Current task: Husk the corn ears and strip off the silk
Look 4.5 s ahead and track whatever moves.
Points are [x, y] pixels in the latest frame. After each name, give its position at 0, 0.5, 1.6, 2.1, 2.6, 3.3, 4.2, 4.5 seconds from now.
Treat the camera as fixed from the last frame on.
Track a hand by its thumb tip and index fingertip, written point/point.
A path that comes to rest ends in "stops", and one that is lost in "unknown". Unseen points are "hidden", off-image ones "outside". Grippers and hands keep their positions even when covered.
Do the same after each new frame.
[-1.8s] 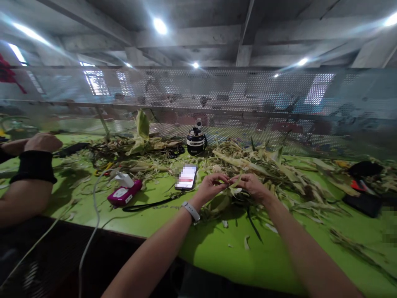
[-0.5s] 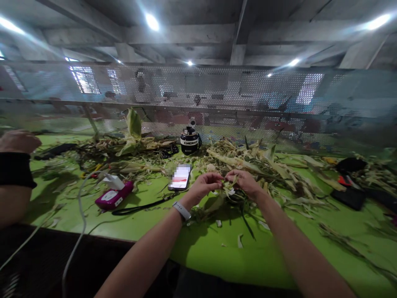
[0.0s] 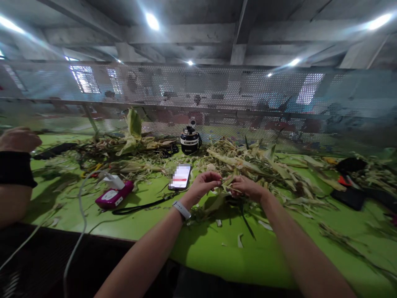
thin green corn husk strip: [225, 181] [225, 183] [227, 191] [224, 223] [215, 218] [219, 184] [221, 185] [224, 185]
left hand: [223, 184]/[221, 180] [222, 184]/[223, 182] [226, 186]/[221, 189] [223, 182]/[219, 187] [221, 180]/[217, 183] [223, 180]/[217, 183] [219, 176]/[211, 181] [223, 181]/[213, 184]
right hand: [226, 189]/[226, 188] [224, 187]/[228, 185] [234, 190]/[231, 198] outside [233, 247]/[241, 257] [219, 173]/[226, 183] [227, 171]/[232, 178] [228, 175]/[236, 182]

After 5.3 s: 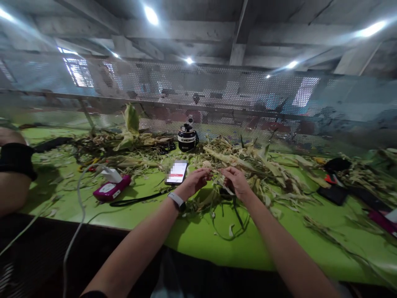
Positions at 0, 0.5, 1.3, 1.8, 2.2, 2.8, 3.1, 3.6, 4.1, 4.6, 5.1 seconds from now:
thin green corn husk strip: [216, 175] [214, 178] [215, 183] [217, 181] stops
left hand: [211, 172]/[209, 171] [211, 168]/[210, 173] [212, 170]/[212, 174] [215, 178]/[217, 174] [216, 184]/[218, 181] [218, 183]/[216, 182] [218, 182]/[216, 182] [217, 179]/[214, 182] [220, 184]/[217, 183] [218, 180]/[216, 181] [217, 179]/[216, 178]
right hand: [221, 171]/[224, 175] [215, 175]/[221, 180] [212, 185]/[217, 187] [214, 181]/[219, 184] [214, 180]/[218, 183] [217, 177]/[219, 180] [216, 177]/[219, 179] [216, 177]/[218, 179] [218, 180]/[217, 178] [221, 179]/[217, 174] [217, 181]/[215, 176]

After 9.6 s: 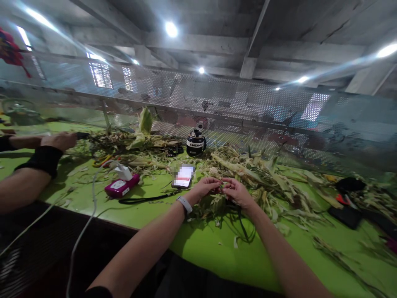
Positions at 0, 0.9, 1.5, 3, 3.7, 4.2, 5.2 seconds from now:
left hand: [224, 184]/[222, 186] [223, 191]/[222, 190] [223, 192]/[220, 191] stops

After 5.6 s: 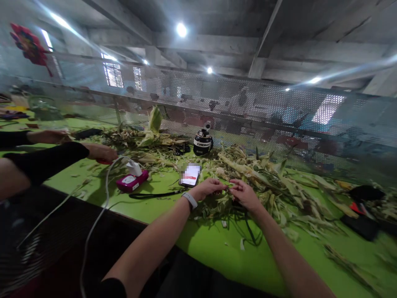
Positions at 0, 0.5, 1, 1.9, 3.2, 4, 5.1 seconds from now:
right hand: [228, 191]/[229, 183] [227, 192]/[227, 185] [228, 190]/[231, 186] [230, 193]/[230, 186] [229, 194]/[228, 185] [228, 193]/[227, 192] [229, 195]/[224, 195]

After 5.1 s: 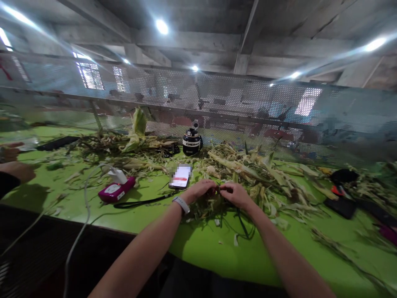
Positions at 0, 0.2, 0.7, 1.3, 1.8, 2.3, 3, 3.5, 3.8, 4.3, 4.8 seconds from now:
right hand: [221, 193]/[216, 193] [220, 192]/[216, 193] [221, 191]/[218, 192] [221, 189]/[218, 192] [222, 188]/[221, 191] [222, 186]/[222, 191] [225, 181]/[224, 182] [229, 177]/[234, 183] [225, 184]/[228, 187] [223, 184]/[222, 182] [220, 185]/[219, 182]

